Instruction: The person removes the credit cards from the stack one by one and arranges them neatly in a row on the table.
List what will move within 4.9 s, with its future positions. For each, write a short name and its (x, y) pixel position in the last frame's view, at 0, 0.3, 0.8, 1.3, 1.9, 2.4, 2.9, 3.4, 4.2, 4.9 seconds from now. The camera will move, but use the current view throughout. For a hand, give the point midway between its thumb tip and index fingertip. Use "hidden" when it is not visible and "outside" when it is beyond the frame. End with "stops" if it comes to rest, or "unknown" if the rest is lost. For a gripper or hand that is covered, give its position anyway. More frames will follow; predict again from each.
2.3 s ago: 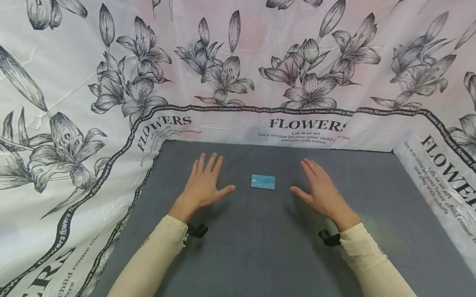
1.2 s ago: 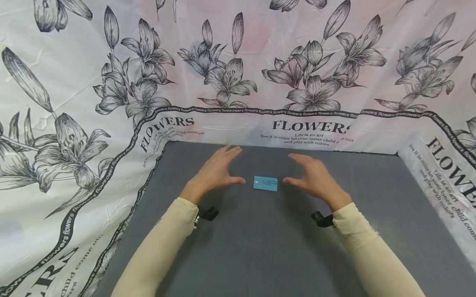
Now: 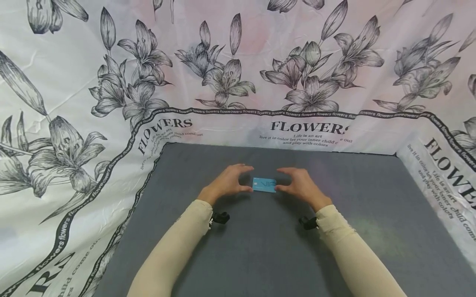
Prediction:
blue card: (264, 185) (264, 185) (264, 185) (264, 185) (264, 185) (263, 185) (264, 184) (264, 181) (256, 176) (236, 184)
left hand: (256, 179) (256, 180) (256, 182) (257, 182) (258, 183) (258, 184) (259, 182) (258, 178) (249, 173) (229, 182)

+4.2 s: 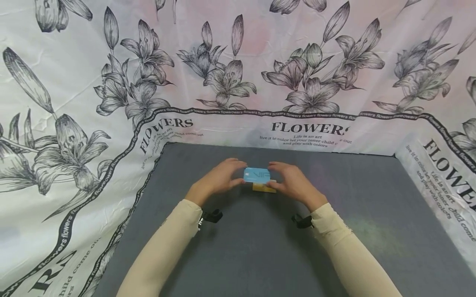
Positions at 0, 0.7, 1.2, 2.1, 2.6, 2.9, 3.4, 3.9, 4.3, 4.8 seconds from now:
blue card: (257, 176) (237, 184) (222, 189) (211, 201) stops
left hand: (250, 173) (230, 182) (215, 186) (206, 198) (205, 201) stops
right hand: (270, 176) (252, 183) (236, 189) (225, 200) (224, 203) stops

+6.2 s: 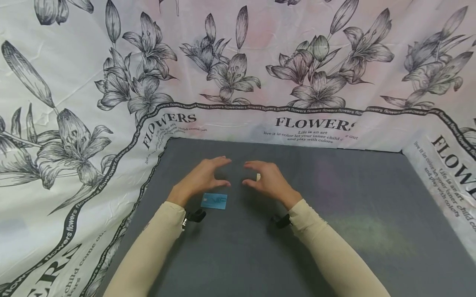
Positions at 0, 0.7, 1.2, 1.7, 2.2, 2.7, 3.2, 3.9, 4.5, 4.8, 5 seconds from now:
yellow card: (259, 177) (259, 177) (259, 177) (259, 177) (269, 182) stops
left hand: (235, 173) (257, 173) (260, 176) stops
right hand: (246, 174) (270, 171) (279, 176) stops

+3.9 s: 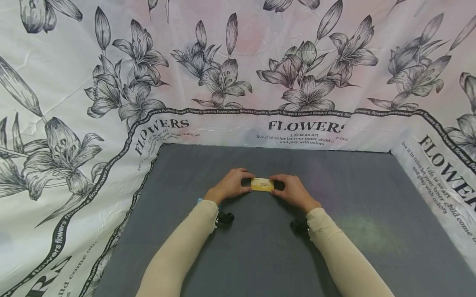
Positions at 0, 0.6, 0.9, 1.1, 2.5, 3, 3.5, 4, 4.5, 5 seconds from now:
yellow card: (262, 185) (262, 184) (261, 184) (261, 184) (258, 182) (254, 183) (252, 187) (249, 193) (246, 198) (244, 201)
left hand: (258, 183) (257, 182) (257, 182) (256, 182) (255, 179) (251, 179) (248, 183) (245, 190) (242, 194) (240, 197)
right hand: (273, 184) (273, 184) (273, 184) (272, 183) (271, 180) (268, 180) (267, 184) (263, 191) (260, 196) (257, 199)

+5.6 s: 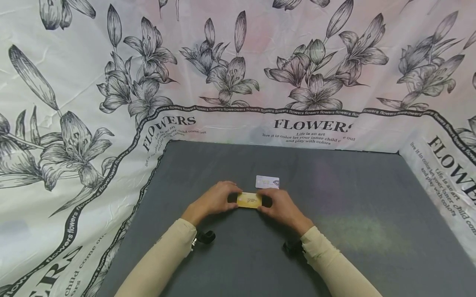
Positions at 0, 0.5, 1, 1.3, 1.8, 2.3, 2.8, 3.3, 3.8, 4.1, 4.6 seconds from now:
left hand: (244, 199) (243, 202) (242, 204) (242, 204) (242, 205) (241, 204) (240, 205) (240, 205) (241, 197) (243, 191) (248, 183)
right hand: (261, 200) (259, 204) (259, 205) (259, 206) (258, 207) (257, 207) (256, 207) (256, 207) (258, 203) (263, 197) (270, 187)

